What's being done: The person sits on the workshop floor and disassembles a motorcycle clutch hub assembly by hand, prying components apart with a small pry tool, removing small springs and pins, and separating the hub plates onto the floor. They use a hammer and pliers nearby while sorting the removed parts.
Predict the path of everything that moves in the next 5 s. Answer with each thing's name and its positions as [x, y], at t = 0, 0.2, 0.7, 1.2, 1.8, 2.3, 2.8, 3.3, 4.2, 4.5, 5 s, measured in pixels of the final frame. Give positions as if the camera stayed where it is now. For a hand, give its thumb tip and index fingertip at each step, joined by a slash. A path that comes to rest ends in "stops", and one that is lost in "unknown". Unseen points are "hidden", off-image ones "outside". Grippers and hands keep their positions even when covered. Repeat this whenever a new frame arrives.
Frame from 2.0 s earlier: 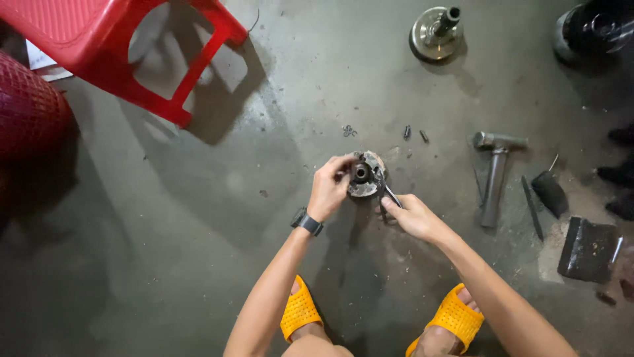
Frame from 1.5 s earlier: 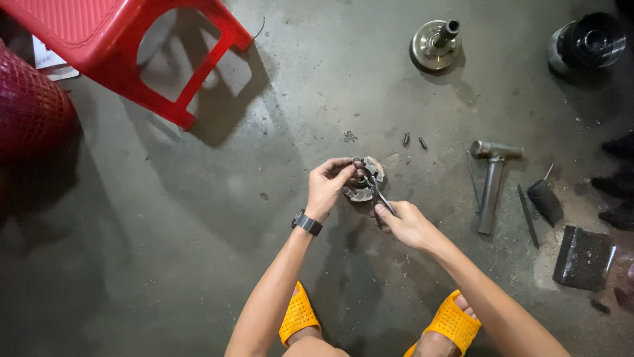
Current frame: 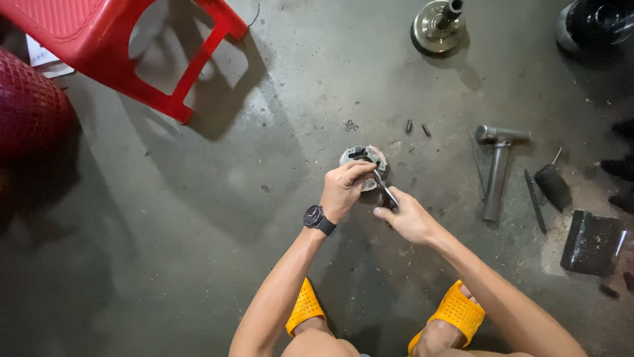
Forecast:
metal pliers: [386, 192] [386, 191] [389, 185] [412, 114] [430, 136] [381, 182] [381, 184] [382, 183] [384, 183] [387, 185] [383, 188]
left hand: [363, 177]/[371, 165] [366, 175]/[374, 165] [363, 156]/[361, 150] [338, 140]/[334, 131] [354, 151]/[362, 148] [356, 158]/[359, 149] [359, 168]/[362, 159] [363, 171]/[365, 161] [363, 161]/[367, 149] [352, 161]/[351, 148] [348, 156]/[352, 152]
right hand: [376, 210]/[381, 204] [378, 207]/[379, 203] [389, 193]/[390, 196] [406, 128]/[414, 129] [409, 159]/[405, 158] [380, 193]/[381, 199] [380, 192]/[384, 195] [379, 192]/[384, 199] [382, 193]/[380, 205] [385, 193]/[381, 205] [380, 195]/[377, 204]

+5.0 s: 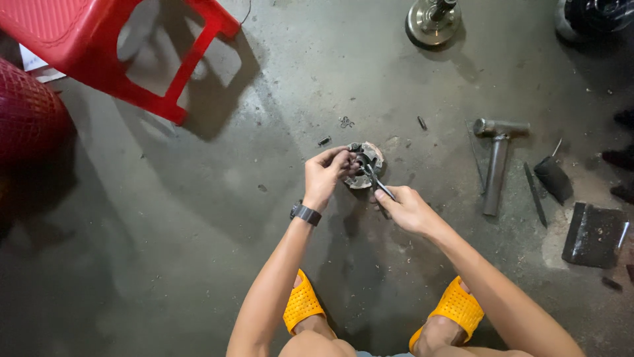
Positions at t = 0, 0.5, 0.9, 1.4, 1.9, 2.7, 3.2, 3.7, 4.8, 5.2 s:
metal pliers: [380, 185] [381, 186] [379, 187] [379, 188] [391, 186] [463, 155] [403, 173] [397, 156] [418, 177] [412, 167]
left hand: [345, 154]/[349, 150] [358, 168]/[360, 158] [358, 175]/[364, 164] [361, 174]/[363, 165] [363, 167]/[365, 159] [354, 181]/[354, 173] [379, 190]/[382, 179] [346, 188]/[344, 182] [370, 189]/[370, 183] [366, 190]/[362, 184]
right hand: [378, 193]/[375, 202] [378, 193]/[386, 205] [379, 196]/[387, 203] [370, 203]/[378, 205] [389, 192]/[386, 196] [450, 162]/[461, 152] [395, 186]/[395, 186] [389, 165]/[390, 167] [406, 172]/[408, 167] [402, 161]/[403, 159]

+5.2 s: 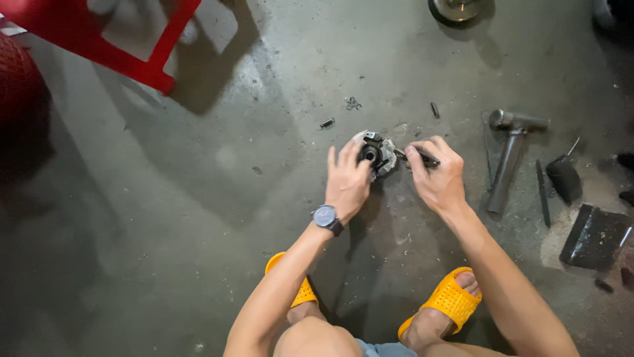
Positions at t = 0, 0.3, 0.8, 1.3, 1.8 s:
round metal clutch shoe assembly: [372, 155] [371, 156] [377, 152] [380, 149] [381, 145]
metal pliers: [421, 157] [412, 153] [418, 164] [387, 165] [418, 144]
left hand: [367, 175]/[363, 169] [359, 180]/[345, 163] [383, 182]/[355, 132] [381, 179]/[358, 134] [381, 184]/[354, 142]
right hand: [410, 149]/[412, 147] [402, 150]/[403, 139] [403, 156]/[402, 156] [372, 159]/[375, 156] [405, 139]/[403, 124]

